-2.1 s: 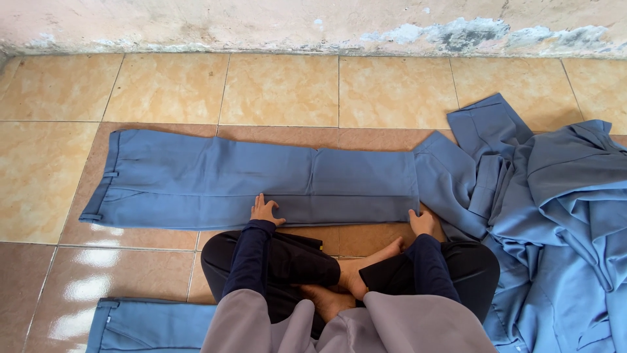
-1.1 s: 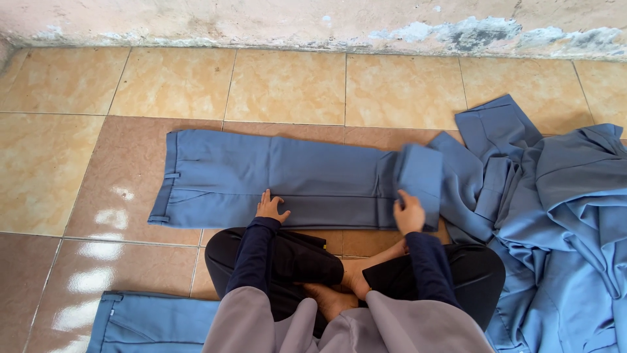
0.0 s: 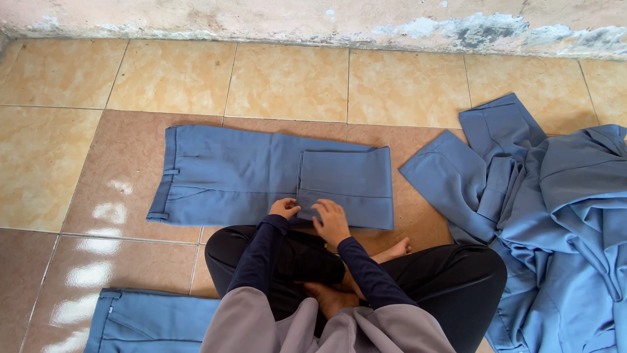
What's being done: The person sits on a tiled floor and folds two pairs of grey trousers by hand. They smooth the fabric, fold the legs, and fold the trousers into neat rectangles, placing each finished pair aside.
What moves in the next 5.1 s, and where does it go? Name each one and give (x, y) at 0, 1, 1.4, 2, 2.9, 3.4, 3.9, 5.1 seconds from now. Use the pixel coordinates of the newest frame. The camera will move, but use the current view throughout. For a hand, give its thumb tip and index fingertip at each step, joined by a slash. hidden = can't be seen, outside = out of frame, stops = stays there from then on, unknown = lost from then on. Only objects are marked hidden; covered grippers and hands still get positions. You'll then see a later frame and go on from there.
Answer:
blue-grey trousers: (276, 178) (268, 177) (272, 178) (367, 185) (353, 185) (338, 183) (334, 183) (344, 181)
left hand: (301, 205)/(296, 200) (274, 206)/(266, 197) (284, 206)/(275, 196) (284, 199)/(280, 192) (291, 193)/(287, 190) (305, 198)/(302, 200) (294, 197)/(293, 194) (294, 202)/(276, 179)
right hand: (314, 217)/(314, 207) (359, 208)/(362, 202) (380, 199)/(376, 197) (492, 197)/(505, 189) (375, 194)/(375, 188) (314, 209)/(316, 190) (322, 216)/(321, 196) (336, 235)/(337, 231)

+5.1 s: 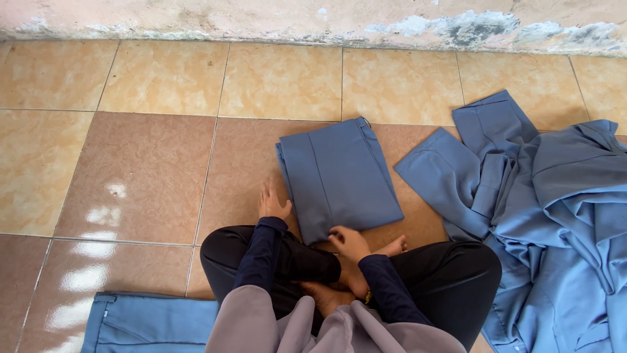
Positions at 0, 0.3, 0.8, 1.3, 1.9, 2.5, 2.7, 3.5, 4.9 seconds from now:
blue-grey trousers: (339, 180) (337, 179) (339, 177) (339, 177) (338, 178) (338, 178) (339, 179) (349, 176) (372, 183)
left hand: (289, 203)/(271, 180) (312, 216)/(297, 217) (302, 211)/(288, 189) (304, 210)/(290, 203) (307, 204)/(295, 198) (303, 205)/(287, 206) (299, 201)/(282, 200) (311, 213)/(299, 198) (317, 210)/(310, 206)
right hand: (332, 235)/(333, 230) (383, 219)/(385, 197) (365, 226)/(380, 211) (362, 221)/(374, 211) (364, 218)/(366, 212) (369, 214)/(376, 210) (376, 212)/(391, 211) (376, 192)/(390, 192) (357, 209)/(361, 195)

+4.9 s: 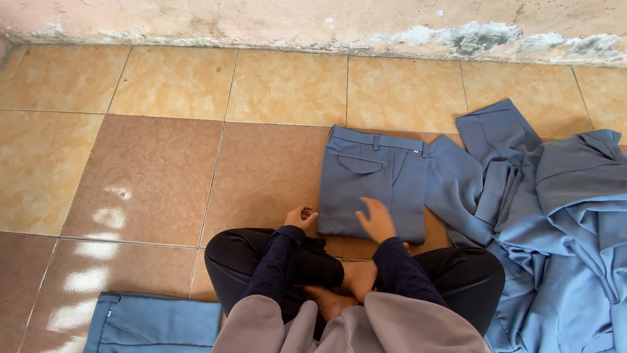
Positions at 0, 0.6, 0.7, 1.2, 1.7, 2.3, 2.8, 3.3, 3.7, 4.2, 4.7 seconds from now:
blue-grey trousers: (373, 186) (366, 183) (354, 180) (333, 180) (341, 185) (340, 180) (341, 180) (342, 179) (343, 184) stops
left hand: (318, 212)/(312, 209) (320, 210)/(311, 205) (310, 210)/(301, 205) (292, 206)/(282, 201) (300, 204)/(291, 201) (293, 188)/(288, 189) (309, 208)/(292, 209) (311, 203)/(299, 199) (310, 211)/(294, 211) (300, 199)/(290, 196) (307, 202)/(296, 197)
right hand: (357, 212)/(361, 198) (392, 216)/(403, 205) (383, 213)/(393, 201) (372, 210)/(383, 204) (386, 210)/(392, 210) (386, 194)/(393, 192) (374, 211)/(383, 212) (377, 208)/(383, 203) (376, 216)/(383, 211) (387, 207)/(392, 206) (377, 207)/(386, 205)

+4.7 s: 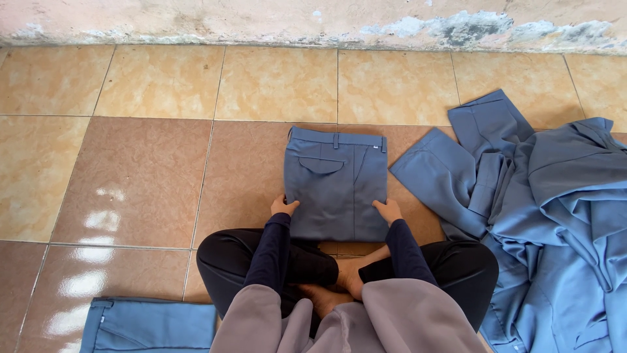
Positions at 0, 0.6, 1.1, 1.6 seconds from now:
blue-grey trousers: (335, 184) (341, 192) (343, 187) (320, 183)
left hand: (299, 201)/(289, 196) (306, 183)/(293, 186) (302, 176)/(298, 190) (271, 177)/(269, 195)
right hand: (370, 204)/(379, 202) (370, 185)/(383, 195) (375, 174)/(385, 178) (355, 171)/(368, 169)

